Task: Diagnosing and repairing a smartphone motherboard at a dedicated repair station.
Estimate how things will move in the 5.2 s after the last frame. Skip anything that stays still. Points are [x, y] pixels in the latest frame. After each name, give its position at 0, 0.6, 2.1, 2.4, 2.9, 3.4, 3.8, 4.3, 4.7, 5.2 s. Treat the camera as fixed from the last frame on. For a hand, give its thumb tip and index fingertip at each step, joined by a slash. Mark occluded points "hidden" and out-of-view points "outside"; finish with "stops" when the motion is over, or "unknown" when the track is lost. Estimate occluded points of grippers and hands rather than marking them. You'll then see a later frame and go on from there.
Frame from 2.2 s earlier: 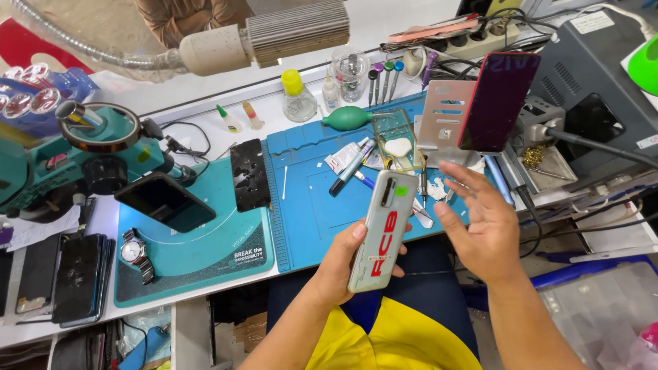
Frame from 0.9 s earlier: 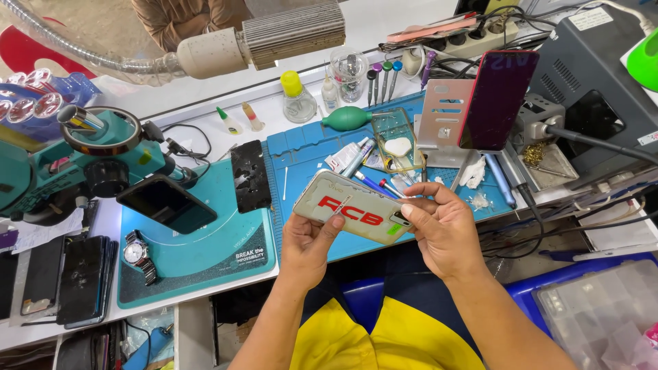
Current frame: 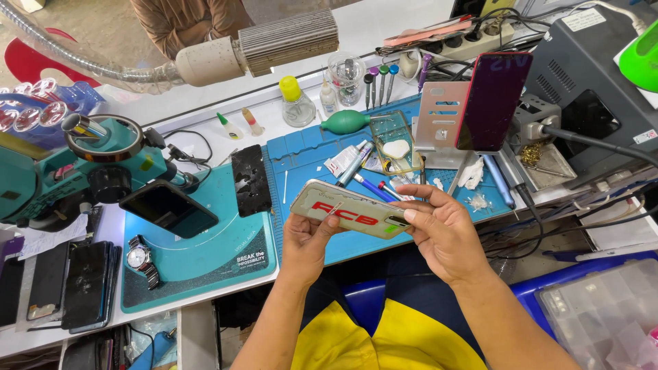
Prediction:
white smartphone with red RCB sticker: [353, 211] [354, 211] [374, 240] [356, 220] [324, 196] [369, 219] [361, 225] [303, 227] [306, 220] [303, 198]
left hand: [337, 217]/[331, 202] [338, 217]/[332, 203] [354, 224]/[356, 218] [335, 214]/[335, 203] [317, 214]/[303, 189] [373, 252]/[382, 241] [350, 219]/[355, 213] [270, 207]/[325, 197] [272, 207]/[312, 174] [304, 203]/[271, 180]
right hand: [403, 213]/[401, 190] [401, 215]/[398, 200] [431, 204]/[432, 214] [498, 195]/[502, 194] [493, 216]/[490, 211] [383, 215]/[364, 210] [394, 206]/[382, 192] [549, 191]/[525, 229] [417, 224]/[408, 213] [385, 234]/[372, 227]

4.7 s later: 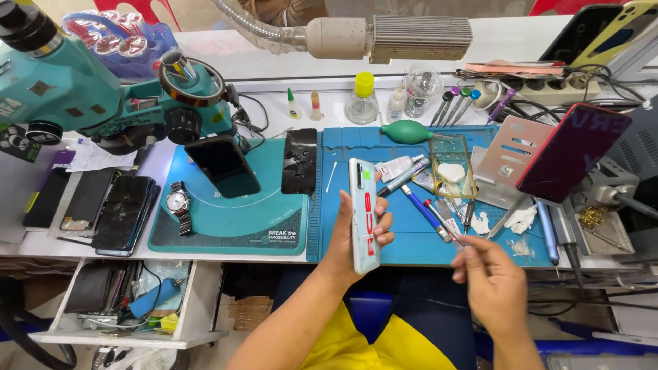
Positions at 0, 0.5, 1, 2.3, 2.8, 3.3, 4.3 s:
white smartphone with red RCB sticker: [365, 216] [365, 193] [399, 213] [383, 214] [378, 214] [375, 214] [382, 217]
left hand: [342, 193]/[380, 173] [371, 199]/[335, 167] [395, 220]/[367, 176] [384, 214]/[363, 175] [377, 212]/[361, 174] [374, 212]/[359, 172] [394, 231]/[351, 178]
right hand: [468, 251]/[460, 238] [434, 252]/[420, 241] [423, 246]/[431, 206] unknown

